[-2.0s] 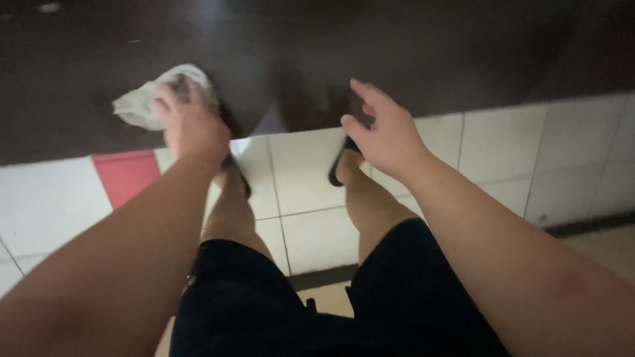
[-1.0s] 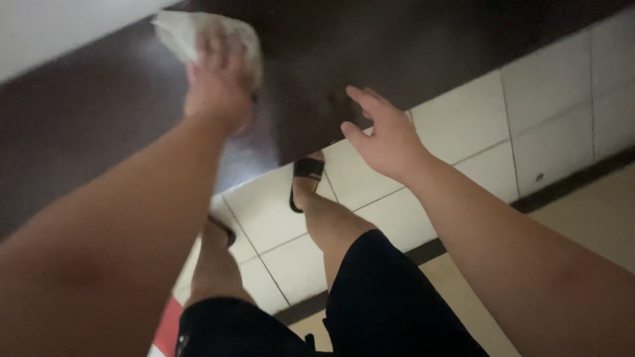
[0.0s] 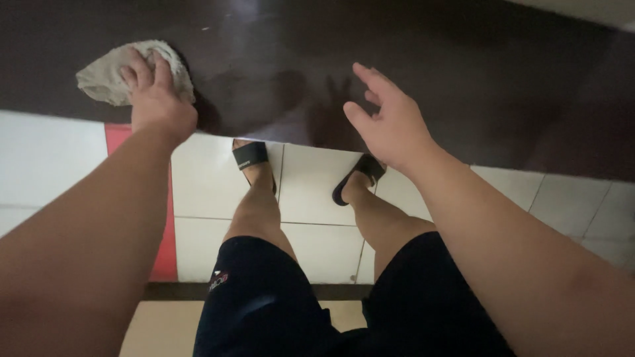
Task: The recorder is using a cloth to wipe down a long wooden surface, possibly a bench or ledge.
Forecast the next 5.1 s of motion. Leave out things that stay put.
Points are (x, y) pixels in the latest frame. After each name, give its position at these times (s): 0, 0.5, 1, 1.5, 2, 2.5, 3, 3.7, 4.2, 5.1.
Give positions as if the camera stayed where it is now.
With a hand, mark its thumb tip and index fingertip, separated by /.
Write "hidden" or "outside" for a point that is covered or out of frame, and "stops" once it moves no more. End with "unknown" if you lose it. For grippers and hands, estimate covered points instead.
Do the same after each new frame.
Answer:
off-white cleaning cloth: (136, 73) outside outside (260, 7) (133, 88) (113, 108) (195, 68) (301, 30) (256, 61) (76, 108)
left hand: (184, 97)/(154, 50) (251, 41)/outside (370, 17)/outside (279, 79)/(288, 10) (179, 113)/(153, 73) (160, 127)/(133, 93) (224, 113)/(228, 65) (302, 84)/(330, 42) (271, 106)/(282, 69) (126, 133)/(104, 90)
right hand: (348, 107)/(359, 64) (363, 113)/(386, 75) (365, 104)/(392, 73) (367, 115)/(388, 76) (321, 129)/(331, 88) (313, 137)/(322, 95) (328, 139)/(345, 99) (328, 133)/(355, 100) (322, 133)/(345, 96) (301, 134)/(317, 90)

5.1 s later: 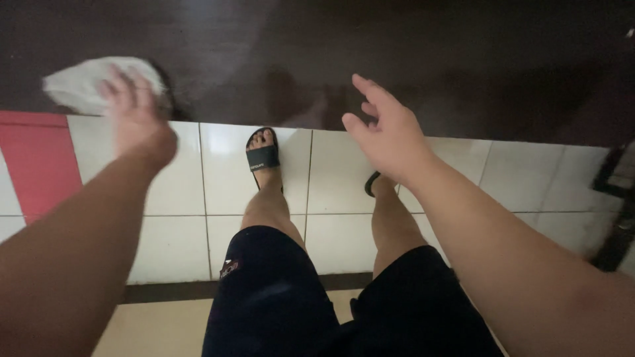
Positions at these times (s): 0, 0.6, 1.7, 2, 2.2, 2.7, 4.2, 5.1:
off-white cleaning cloth: (107, 86) (239, 9) (146, 27) (138, 65) (137, 76) (84, 60) outside outside
left hand: (156, 115)/(135, 69) (246, 61)/(275, 20) (190, 64)/(169, 18) (183, 92)/(154, 52) (185, 105)/(155, 62) (137, 80)/(105, 39) (244, 27)/outside (162, 27)/outside
right hand: (346, 119)/(361, 75) (335, 97)/(365, 60) (346, 94)/(369, 54) (351, 104)/(370, 58) (346, 105)/(367, 58) (313, 101)/(354, 51) (312, 66)/(355, 32) (301, 66)/(332, 36)

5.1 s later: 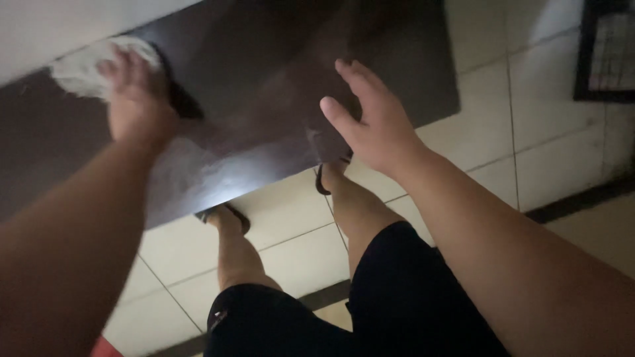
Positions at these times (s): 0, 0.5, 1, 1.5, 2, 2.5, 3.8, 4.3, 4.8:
off-white cleaning cloth: (109, 68) (224, 50) (264, 59) (201, 119) (101, 174) (135, 121) (205, 88) (66, 185) (84, 171)
left hand: (166, 108)/(149, 58) (234, 104)/(263, 59) (281, 122)/(292, 75) (234, 165)/(231, 123) (161, 191)/(126, 162) (183, 161)/(173, 114) (226, 131)/(235, 92) (129, 188)/(85, 165) (145, 173)/(137, 153)
right hand: (325, 102)/(341, 61) (302, 100)/(324, 69) (293, 106)/(320, 72) (307, 98)/(328, 61) (301, 107)/(313, 72) (296, 104)/(313, 70) (294, 103)/(311, 69) (270, 130)/(277, 95) (284, 142)/(295, 104)

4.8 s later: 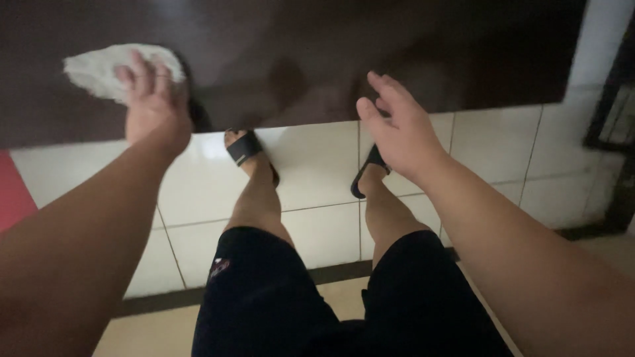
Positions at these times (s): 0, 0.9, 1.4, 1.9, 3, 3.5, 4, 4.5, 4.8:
off-white cleaning cloth: (127, 73) (244, 22) (184, 21) (191, 76) outside outside outside (81, 58) (77, 75)
left hand: (186, 97)/(181, 74) (264, 77)/(276, 35) (231, 60)/(208, 10) (243, 91)/(206, 53) (315, 37)/outside (337, 38)/outside (208, 34)/outside (134, 72)/(88, 40) (140, 81)/(99, 54)
right hand: (361, 102)/(374, 72) (343, 106)/(372, 86) (388, 101)/(408, 60) (452, 72)/(457, 24) (394, 51)/(427, 17) (390, 54)/(418, 18) (374, 63)/(393, 23) (357, 62)/(366, 22) (352, 65)/(363, 23)

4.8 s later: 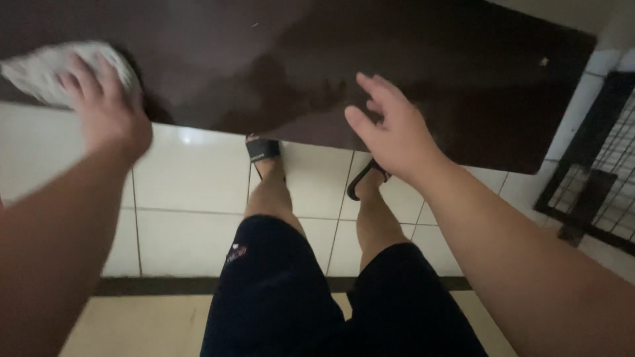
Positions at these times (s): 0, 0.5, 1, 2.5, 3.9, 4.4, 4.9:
off-white cleaning cloth: (71, 74) (221, 50) (279, 34) (52, 34) outside (49, 19) (65, 21)
left hand: (137, 88)/(98, 55) (246, 100)/(260, 69) (298, 105)/(309, 51) (119, 60)/(81, 11) (147, 34)/outside (99, 51)/outside (125, 60)/(92, 2)
right hand: (349, 112)/(363, 74) (320, 101)/(346, 69) (320, 90)/(352, 66) (265, 81)/(282, 34) (267, 73)/(288, 38) (242, 85)/(255, 51) (231, 73)/(247, 35)

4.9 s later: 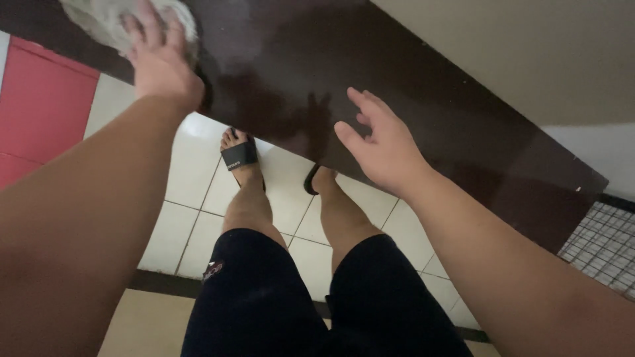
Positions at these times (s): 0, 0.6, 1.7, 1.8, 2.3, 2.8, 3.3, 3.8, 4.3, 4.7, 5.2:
off-white cleaning cloth: (134, 23) (311, 89) (107, 29) (107, 39) outside outside (279, 27) outside outside outside (215, 38)
left hand: (187, 74)/(167, 8) (294, 144)/(333, 118) (156, 74)/(135, 22) (151, 79)/(131, 24) (152, 54)/outside (199, 32)/outside (251, 73)/(300, 52) (134, 30)/outside outside outside (197, 111)/(241, 77)
right hand: (339, 125)/(354, 87) (339, 109)/(367, 74) (350, 124)/(357, 81) (355, 127)/(356, 86) (350, 109)/(359, 66) (308, 82)/(340, 49) (307, 86)/(343, 60) (279, 70)/(303, 39) (204, 52)/(228, 13) (203, 45)/(228, 5) (205, 44)/(234, 10)

